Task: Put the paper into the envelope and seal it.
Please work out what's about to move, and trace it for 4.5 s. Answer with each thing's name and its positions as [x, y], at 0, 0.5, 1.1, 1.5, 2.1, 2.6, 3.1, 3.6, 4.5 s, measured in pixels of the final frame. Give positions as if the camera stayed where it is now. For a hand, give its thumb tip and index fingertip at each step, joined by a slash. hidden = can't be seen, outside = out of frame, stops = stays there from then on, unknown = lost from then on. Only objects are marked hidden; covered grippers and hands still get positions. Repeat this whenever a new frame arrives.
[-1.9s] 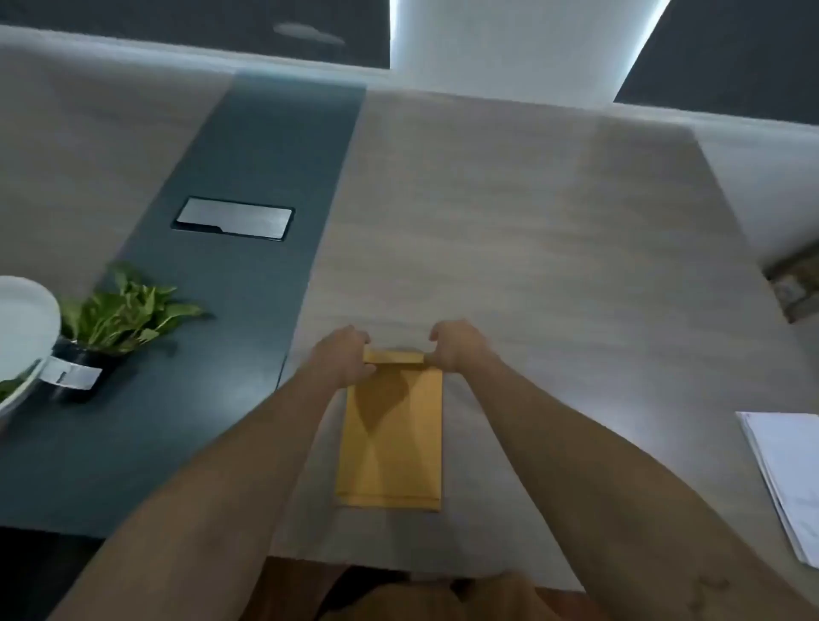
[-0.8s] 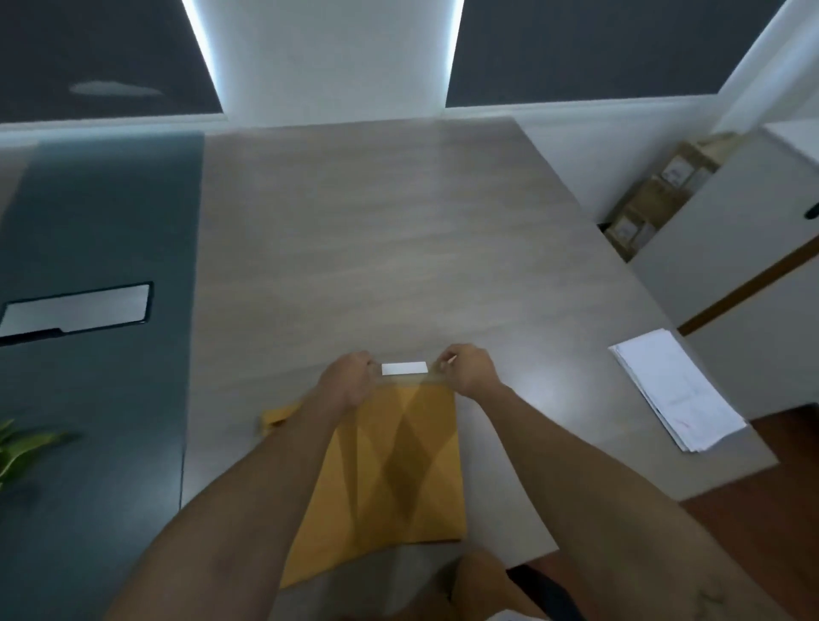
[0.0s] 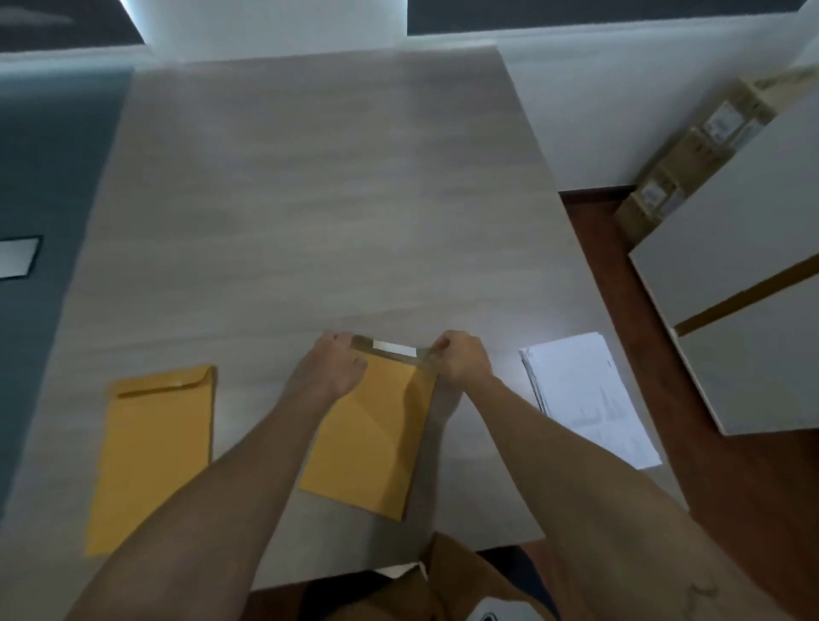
yellow envelope: [371, 429] [386, 435] [370, 429] stops
bunch of white paper sheets: [591, 397] [591, 397] [591, 397] [578, 405] [576, 404] [581, 406] [585, 402] [515, 377] [497, 420]
left hand: [361, 358]/[349, 336] [422, 350]/[414, 324] [547, 409]/[538, 404] [584, 420]/[573, 421] [576, 418]/[553, 406] [577, 426]/[567, 412] [582, 410]/[570, 399] [517, 399]/[501, 382] [480, 425]/[481, 393]
right hand: [436, 356]/[433, 355] [504, 365]/[510, 358] [619, 401]/[646, 384] [607, 414]/[631, 390] [612, 413]/[632, 389] [613, 414]/[632, 389] [619, 415]/[633, 390] [592, 382]/[597, 371] [590, 420]/[645, 401]

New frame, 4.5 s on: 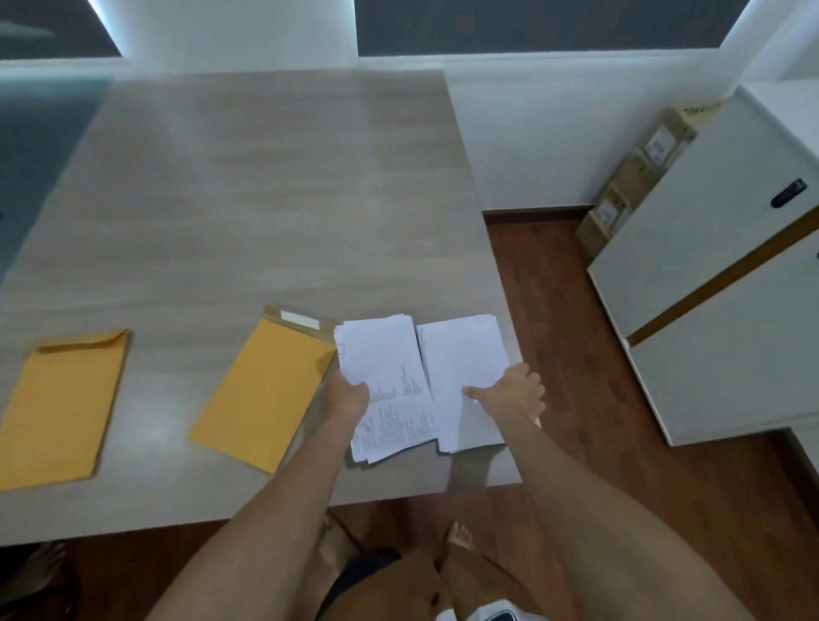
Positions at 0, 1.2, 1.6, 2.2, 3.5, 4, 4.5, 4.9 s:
bunch of white paper sheets: [386, 388] [401, 388] [430, 368] [334, 363] [276, 358] [276, 372] [283, 372] [332, 325]
left hand: [358, 385]/[365, 357] [373, 386]/[373, 373] [367, 379]/[376, 359] [310, 353]/[305, 347] [230, 387]/[222, 367] [232, 404]/[224, 374] [237, 389]/[233, 373] [257, 354]/[249, 339]
right hand: [466, 388]/[522, 374] [505, 378]/[517, 373] [476, 363]/[481, 353] [346, 355]/[367, 320] [307, 354]/[312, 340] [297, 377]/[312, 359] [301, 375]/[317, 360] [345, 337]/[362, 329]

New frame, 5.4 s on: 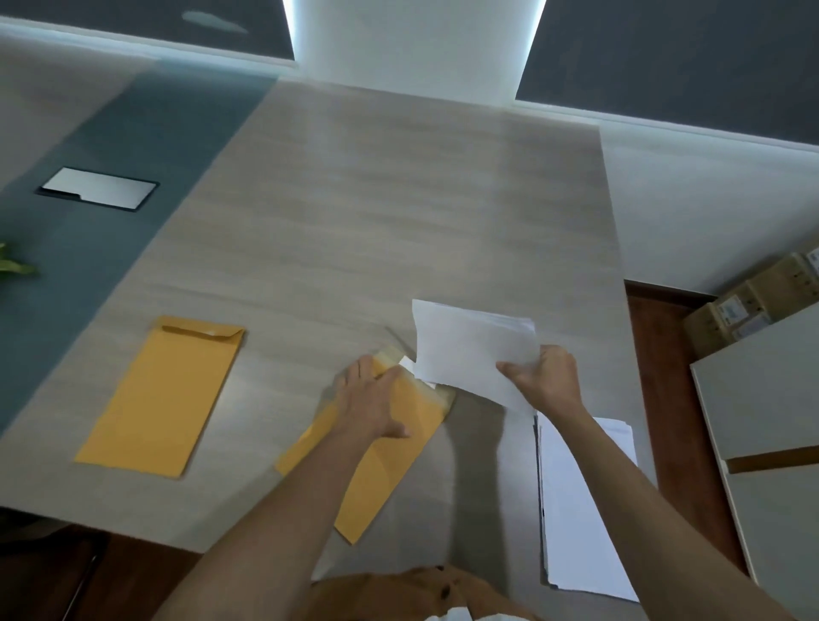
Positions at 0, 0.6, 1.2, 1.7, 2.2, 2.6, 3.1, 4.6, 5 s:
yellow envelope: [371, 451] [352, 439] [356, 428] [350, 427] [374, 417] [379, 421] [380, 423] stops
bunch of white paper sheets: [476, 353] [454, 375] [446, 383] [451, 395] [452, 396] [449, 418] hidden hidden hidden
white adhesive backing strip: [416, 371] hidden hidden hidden hidden hidden [449, 386] [451, 407] [455, 389]
left hand: [413, 431]/[398, 369] [398, 445]/[396, 378] [397, 447]/[411, 368] [411, 470]/[408, 361] [433, 458]/[427, 351] [433, 466]/[440, 356] [437, 466]/[440, 359] [432, 429]/[426, 365] [432, 425]/[422, 363]
right hand: [500, 363]/[516, 371] [483, 382]/[483, 370] [467, 387]/[463, 373] [471, 388]/[470, 379] [448, 393]/[446, 392] [442, 405]/[440, 405] [443, 410]/[440, 408] [441, 402]/[448, 387] [448, 381]/[458, 372]

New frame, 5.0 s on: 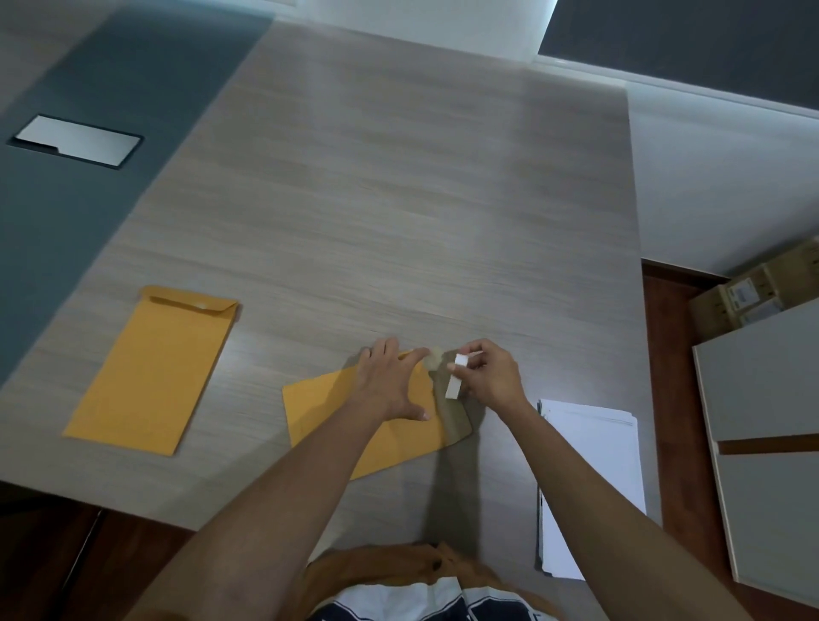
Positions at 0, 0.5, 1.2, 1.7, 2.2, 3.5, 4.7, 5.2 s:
yellow envelope: [375, 414] [405, 451] [411, 470] [408, 476] [417, 467] [413, 460] stops
white adhesive backing strip: [457, 376] [501, 327] stops
left hand: [431, 411]/[423, 346] [390, 390]/[369, 361] [388, 420]/[377, 379] [376, 438]/[380, 415] [366, 440]/[372, 405] [380, 435]/[377, 405] [400, 423]/[392, 393] [374, 425]/[379, 388]
right hand: [450, 367]/[461, 358] [495, 321]/[522, 317] [438, 410]/[427, 377] [412, 427]/[404, 391] [437, 419]/[430, 396] [463, 413]/[461, 400] [457, 410]/[450, 392] [455, 415]/[454, 407]

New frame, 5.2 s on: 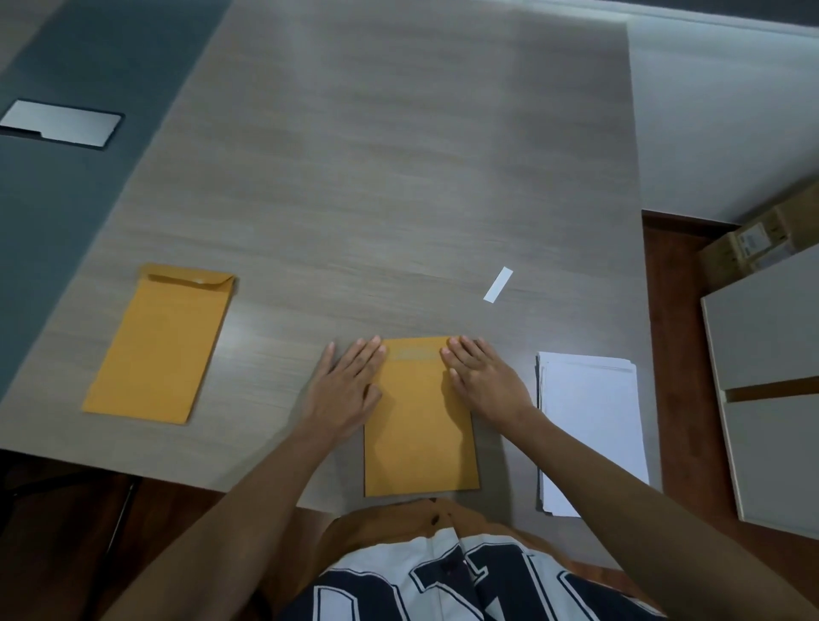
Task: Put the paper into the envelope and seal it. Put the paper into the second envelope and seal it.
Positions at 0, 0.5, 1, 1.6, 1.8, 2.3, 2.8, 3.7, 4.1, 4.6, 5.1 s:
yellow envelope: [418, 415] [415, 419] [416, 422] [450, 359] [459, 319] [465, 261] stops
yellow envelope: [162, 343] [162, 343] [162, 343] [162, 343] [162, 343] [162, 343] [162, 343] [162, 343] [162, 343] [166, 344] [189, 335]
left hand: [375, 385]/[379, 350] [375, 386]/[376, 353] [403, 423]/[377, 345] [437, 369]/[422, 284] [448, 326]/[432, 249] [455, 266]/[443, 197] [453, 268]/[436, 203] [211, 350]/[179, 334] [135, 368]/[84, 354] [115, 356]/[85, 357] [134, 332]/[125, 329]
right hand: [454, 371]/[454, 364] [454, 378]/[452, 363] [429, 399]/[446, 352] [467, 335]/[488, 301] [475, 296]/[494, 267] [482, 242]/[501, 218] [482, 243]/[501, 226] [287, 342]/[303, 323] [201, 393]/[196, 356] [188, 399]/[188, 368] [218, 343]/[225, 318]

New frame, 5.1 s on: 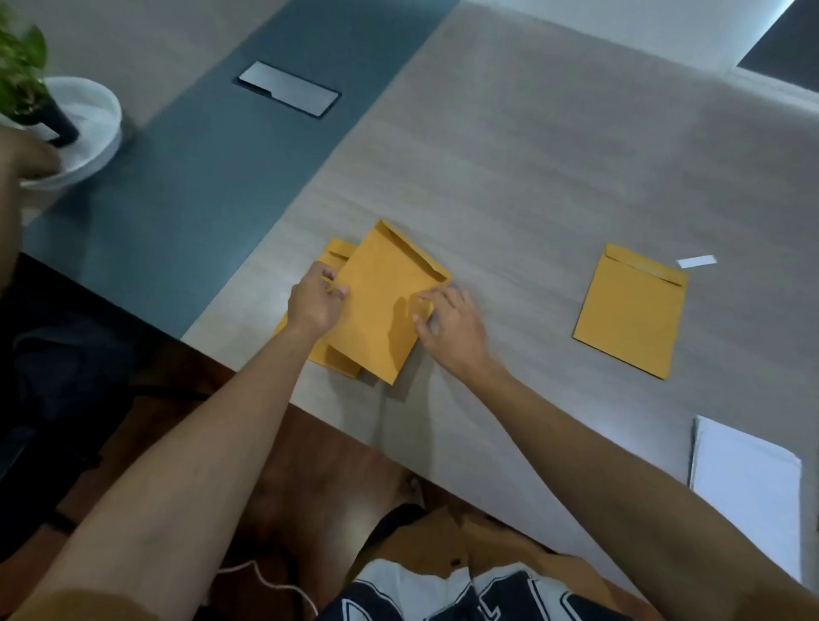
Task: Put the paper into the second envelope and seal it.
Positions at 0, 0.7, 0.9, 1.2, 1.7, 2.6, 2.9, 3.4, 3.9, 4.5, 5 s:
yellow envelope: [381, 301] [509, 415] [523, 422] [525, 425] [539, 436] [562, 443] stops
left hand: [345, 285]/[335, 280] [483, 375]/[478, 366] [492, 378]/[490, 371] [497, 380]/[499, 362] [582, 390]/[585, 375] [720, 495]/[695, 474] [719, 492]/[700, 472] [729, 496]/[708, 467] [727, 494]/[710, 456] [727, 490]/[707, 456] [732, 495]/[714, 459]
right hand: [416, 316]/[422, 295] [599, 413]/[599, 389] [623, 429]/[620, 408] [623, 437]/[618, 422] [638, 425]/[643, 418] [776, 521]/[817, 517] [778, 522]/[811, 516] stops

